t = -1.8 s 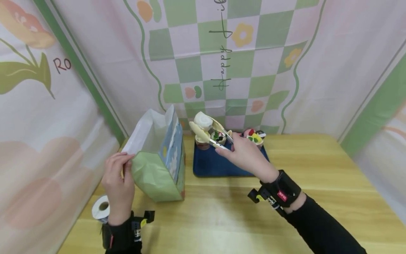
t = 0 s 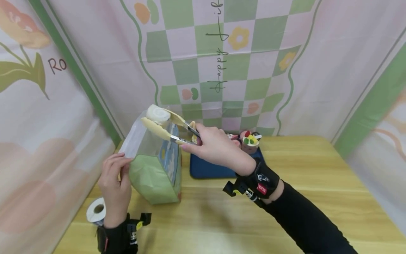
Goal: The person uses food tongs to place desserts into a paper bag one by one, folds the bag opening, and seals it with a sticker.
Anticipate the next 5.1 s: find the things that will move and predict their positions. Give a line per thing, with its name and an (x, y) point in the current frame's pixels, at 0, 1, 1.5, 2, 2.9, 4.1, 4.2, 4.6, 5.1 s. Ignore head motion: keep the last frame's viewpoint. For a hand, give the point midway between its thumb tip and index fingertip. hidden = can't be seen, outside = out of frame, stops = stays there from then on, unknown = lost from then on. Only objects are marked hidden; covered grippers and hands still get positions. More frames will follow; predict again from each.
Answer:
cream-tipped metal food tongs: (178, 132) (207, 128) (233, 130) (252, 135) (261, 144) (260, 152) stops
right hand: (194, 143) (220, 141) (244, 141) (260, 143) (270, 149) (268, 161) stops

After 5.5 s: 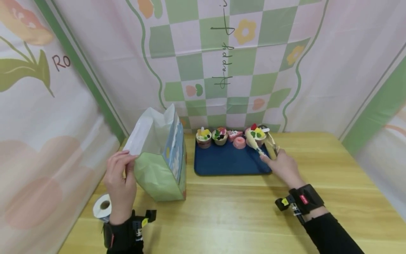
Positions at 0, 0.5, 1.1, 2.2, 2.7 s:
cream-tipped metal food tongs: (267, 147) (263, 141) (257, 135) (229, 124) hidden
cupcake with strawberry, mango and green leaves: (256, 135) (252, 128) (242, 120) (213, 109) hidden
right hand: (276, 157) (273, 151) (267, 146) (243, 138) unknown

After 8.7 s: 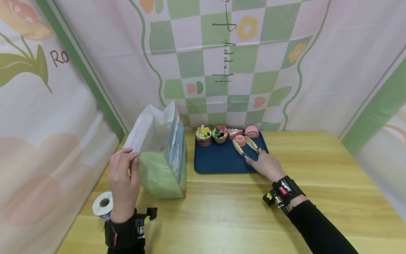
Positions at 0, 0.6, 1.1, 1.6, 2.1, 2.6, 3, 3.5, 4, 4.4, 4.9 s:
cream-tipped metal food tongs: (251, 152) (250, 152) (251, 147) (249, 139) (240, 133) (232, 127) (220, 121) (201, 124) (186, 133) (197, 127) (223, 125)
small round pink dessert: (240, 140) (239, 140) (239, 133) (234, 124) (222, 115) (211, 109) (197, 102) (174, 107) (159, 119) hidden hidden
right hand: (261, 156) (262, 156) (262, 152) (260, 147) (250, 139) (244, 138) (232, 131) (218, 139) (204, 146) (215, 142) (234, 138)

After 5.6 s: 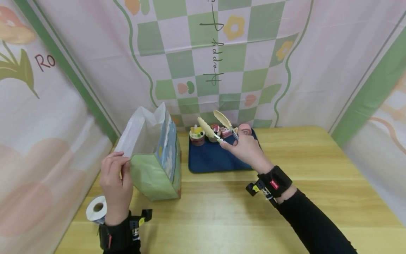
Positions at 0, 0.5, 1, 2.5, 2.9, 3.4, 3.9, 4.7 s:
cream-tipped metal food tongs: (223, 133) (227, 137) (227, 142) (225, 140) (227, 140) (228, 135) (225, 131) (216, 123)
fruit tart with berries and green leaf: (214, 132) (214, 132) (214, 132) (213, 131) (215, 130) (215, 125) (210, 118) (195, 109)
right hand: (234, 142) (237, 146) (239, 146) (238, 143) (239, 144) (240, 142) (238, 139) (229, 132)

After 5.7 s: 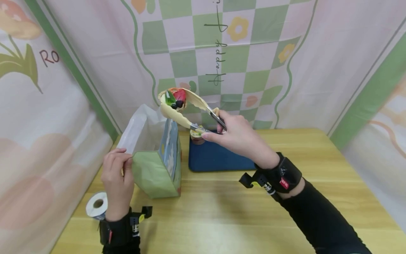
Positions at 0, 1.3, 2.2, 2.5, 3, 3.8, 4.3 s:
cream-tipped metal food tongs: (199, 118) (195, 120) (208, 133) (209, 135) (209, 141) (206, 145) (207, 144)
right hand: (215, 131) (208, 135) (220, 137) (220, 139) (219, 144) (217, 148) (218, 149)

